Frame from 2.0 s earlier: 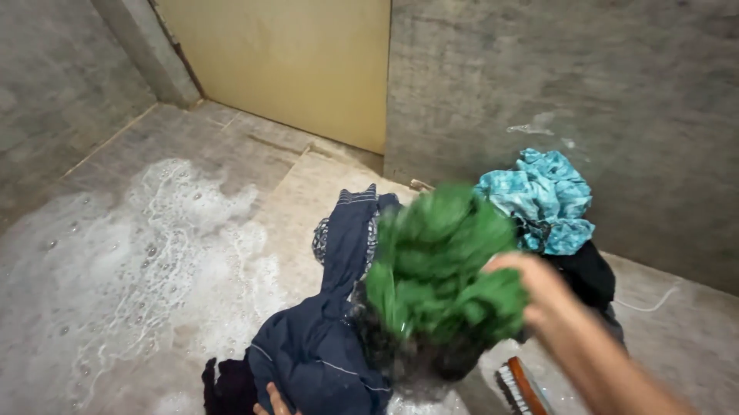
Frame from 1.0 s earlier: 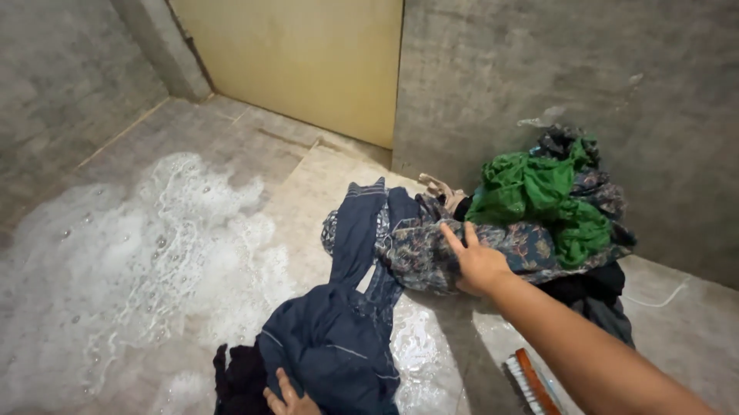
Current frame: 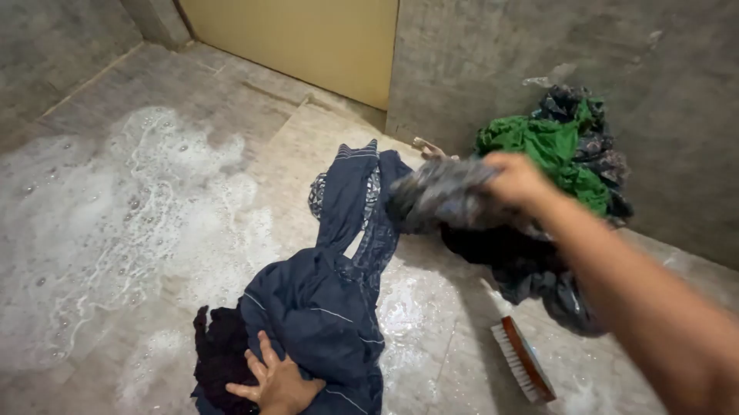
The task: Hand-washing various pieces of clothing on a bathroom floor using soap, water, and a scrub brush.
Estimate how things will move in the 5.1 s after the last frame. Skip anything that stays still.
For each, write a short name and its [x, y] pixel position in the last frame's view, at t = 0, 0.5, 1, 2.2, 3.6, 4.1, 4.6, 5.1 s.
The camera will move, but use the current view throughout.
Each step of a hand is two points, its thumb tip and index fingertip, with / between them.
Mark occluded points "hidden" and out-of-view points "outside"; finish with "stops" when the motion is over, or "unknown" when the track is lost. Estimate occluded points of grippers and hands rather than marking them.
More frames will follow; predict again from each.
dark floral patterned garment: [473, 194] [544, 132] [537, 159] [554, 163] stops
navy garment with white stripes: [319, 302] [319, 302] [319, 302] [290, 348] [340, 347] [323, 370] [446, 390] [458, 343]
small dark maroon garment: [221, 352] [221, 352] [221, 352] [196, 377] [142, 385] stops
left hand: [324, 391]/[293, 343] [322, 393]/[288, 347] [325, 391]/[291, 346] [238, 407]/[201, 373] [255, 380]/[204, 409] [251, 353]/[270, 342] [444, 413]/[424, 329] [382, 372]/[381, 359]
right hand: [491, 183]/[484, 173] [627, 143]/[666, 118] [524, 163]/[565, 120] [343, 334]/[343, 334] [399, 401]/[398, 384] outside [467, 292]/[440, 294] [529, 271]/[504, 276]

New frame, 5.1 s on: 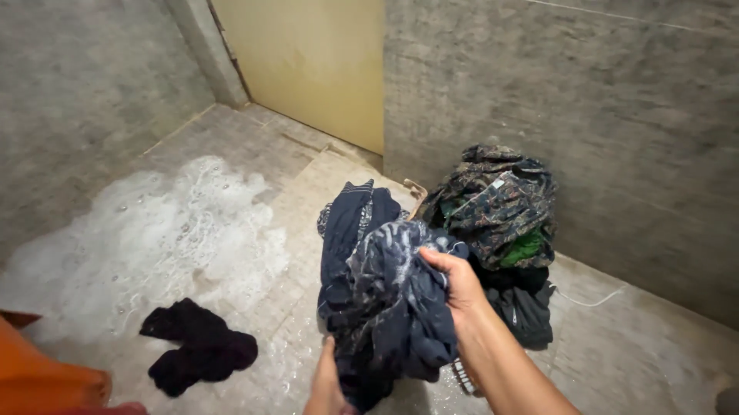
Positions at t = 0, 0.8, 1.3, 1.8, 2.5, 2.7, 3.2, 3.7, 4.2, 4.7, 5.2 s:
navy garment with white stripes: [390, 300] [320, 268] [319, 330] [347, 254] [342, 323] [344, 322] [344, 311] [340, 321] [383, 340] [340, 330] [341, 338]
orange scrub brush with white bristles: [464, 376] [464, 376] [464, 376] [464, 376] [505, 344] [507, 346] [468, 355] [418, 303] [534, 373] [491, 351] [399, 323]
left hand: [355, 337]/[359, 335] [184, 237]/[210, 208] [286, 361]/[304, 360] [302, 237]/[318, 211] [269, 355]/[287, 365] [282, 358]/[270, 384] [344, 352]/[350, 316] [311, 332]/[291, 315] [353, 339]/[335, 285] [252, 286]/[230, 275] [341, 362]/[341, 305]
right hand: [425, 253]/[412, 256] [490, 251]/[480, 249] [450, 330]/[455, 321] [402, 382]/[408, 368] [490, 355]/[522, 330] [488, 358]/[525, 340] [460, 365]/[478, 340] [409, 306]/[423, 266] [507, 374]/[537, 357] [476, 346]/[494, 328] [394, 330]/[407, 280]

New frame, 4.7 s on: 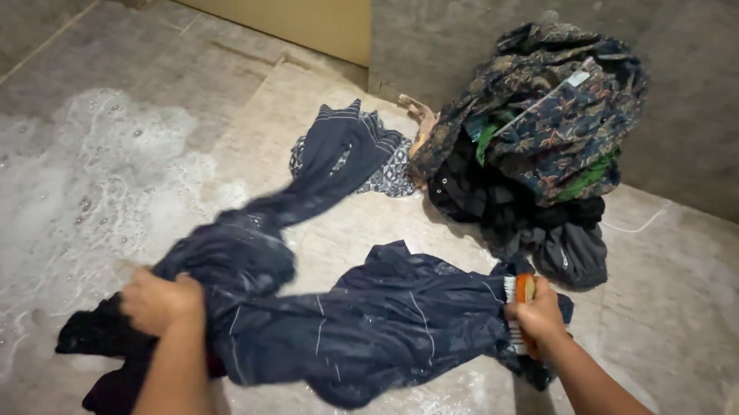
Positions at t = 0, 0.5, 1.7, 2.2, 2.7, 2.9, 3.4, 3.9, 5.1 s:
navy garment with white stripes: [335, 317] [338, 326] [349, 301] [367, 279] [349, 295] [368, 285] [344, 305] stops
orange scrub brush with white bristles: [521, 309] [408, 294] [493, 280] [330, 297] [448, 266] [307, 267] [427, 241] [457, 233] [451, 279]
left hand: [202, 278]/[165, 269] [343, 357]/[331, 283] [307, 341]/[293, 312] [299, 332]/[285, 306] [318, 328]/[287, 288] [316, 334]/[294, 296] [305, 336]/[288, 303] [304, 329]/[285, 302] [303, 347]/[286, 315]
right hand: [506, 309]/[524, 281] [406, 307]/[414, 240] [467, 289]/[492, 253] [350, 321]/[359, 277] [423, 277]/[465, 257] [316, 279]/[338, 242] [398, 249]/[437, 228] [426, 245]/[457, 221] [434, 306]/[453, 284]

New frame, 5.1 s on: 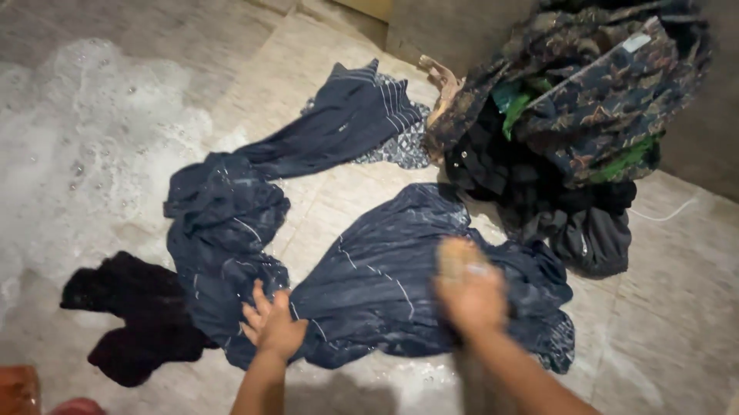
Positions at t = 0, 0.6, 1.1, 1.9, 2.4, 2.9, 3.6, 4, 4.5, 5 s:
navy garment with white stripes: [352, 282] [378, 267] [363, 291] [353, 304] [331, 301] [329, 212] [327, 213] [299, 244] [332, 250] [340, 247]
orange scrub brush with white bristles: [457, 263] [322, 254] [502, 309] [430, 280] [470, 230] [483, 200] [407, 351] [375, 314] [484, 217] [288, 371]
left hand: [306, 324]/[289, 291] [312, 329]/[294, 297] [313, 335]/[288, 302] [343, 342]/[330, 323] [263, 275]/[256, 258] [324, 295]/[297, 287] [315, 325]/[330, 315] [253, 359]/[268, 350] [252, 396]/[259, 403] [318, 390]/[269, 348]
right hand: [438, 288]/[458, 266] [329, 271]/[347, 231] [468, 308]/[516, 291] [422, 288]/[434, 258] [480, 268]/[470, 220] [472, 218]/[495, 187] [423, 362]/[381, 321] [373, 314]/[367, 285] [480, 216]/[469, 197] [308, 382]/[296, 325]

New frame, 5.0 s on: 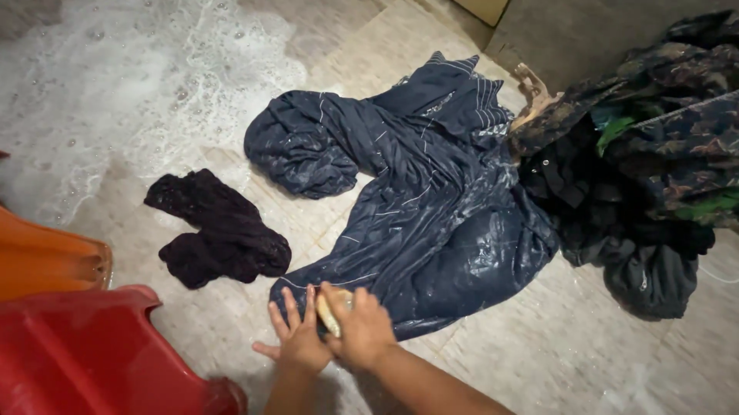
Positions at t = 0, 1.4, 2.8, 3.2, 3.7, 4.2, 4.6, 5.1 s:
navy garment with white stripes: [410, 213] [427, 211] [432, 219] [418, 222] [397, 225] [409, 223] [402, 231] [421, 237]
orange scrub brush with white bristles: [333, 309] [399, 282] [545, 312] [519, 288] [462, 239] [346, 288] [536, 233] [536, 290]
left hand: [346, 339]/[313, 286] [357, 321]/[306, 273] [435, 271]/[430, 251] [391, 311]/[373, 300] [340, 313]/[318, 327] [334, 318]/[314, 330] [329, 309]/[312, 319] [401, 232]/[394, 218]
right hand: [347, 325]/[351, 270] [398, 303]/[403, 276] [520, 320]/[563, 295] [492, 280]/[526, 271] [443, 262]/[461, 236] [361, 293]/[367, 257] [508, 244]/[546, 223] [509, 295]/[557, 275]

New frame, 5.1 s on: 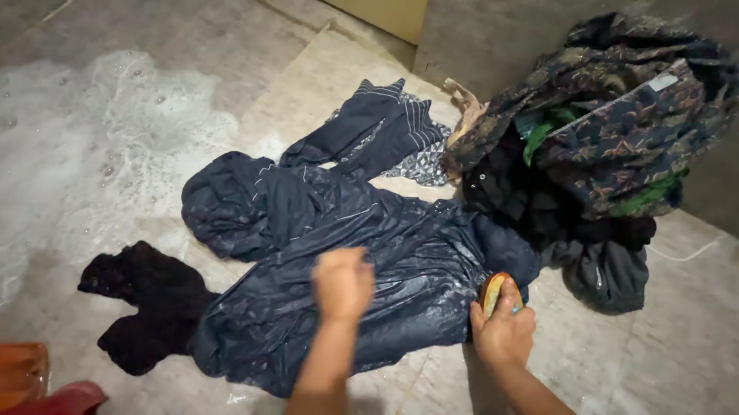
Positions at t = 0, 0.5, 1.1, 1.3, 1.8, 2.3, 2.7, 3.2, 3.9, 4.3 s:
navy garment with white stripes: [375, 265] [365, 266] [335, 265] [341, 276] [333, 269] [338, 271] [348, 269] [345, 271] [326, 267] [333, 272]
orange scrub brush with white bristles: [497, 296] [501, 298] [341, 290] [464, 256] [346, 282] [373, 284] [503, 282] [506, 291] [364, 266] [535, 296]
left hand: [352, 265]/[343, 253] [288, 297]/[289, 296] [312, 323]/[284, 289] [315, 326]/[286, 288] [324, 337]/[291, 286] [324, 344]/[290, 287] [325, 344]/[291, 286] [324, 347]/[290, 290] [339, 344]/[282, 290] [341, 344]/[281, 292]
right hand: [472, 306]/[513, 278] [475, 306]/[515, 281] [339, 314]/[354, 263] [434, 275]/[464, 239] [346, 302]/[360, 259] [372, 297]/[407, 261] [480, 297]/[516, 271] [491, 292]/[498, 273] [363, 287]/[393, 248] [490, 292]/[535, 289]

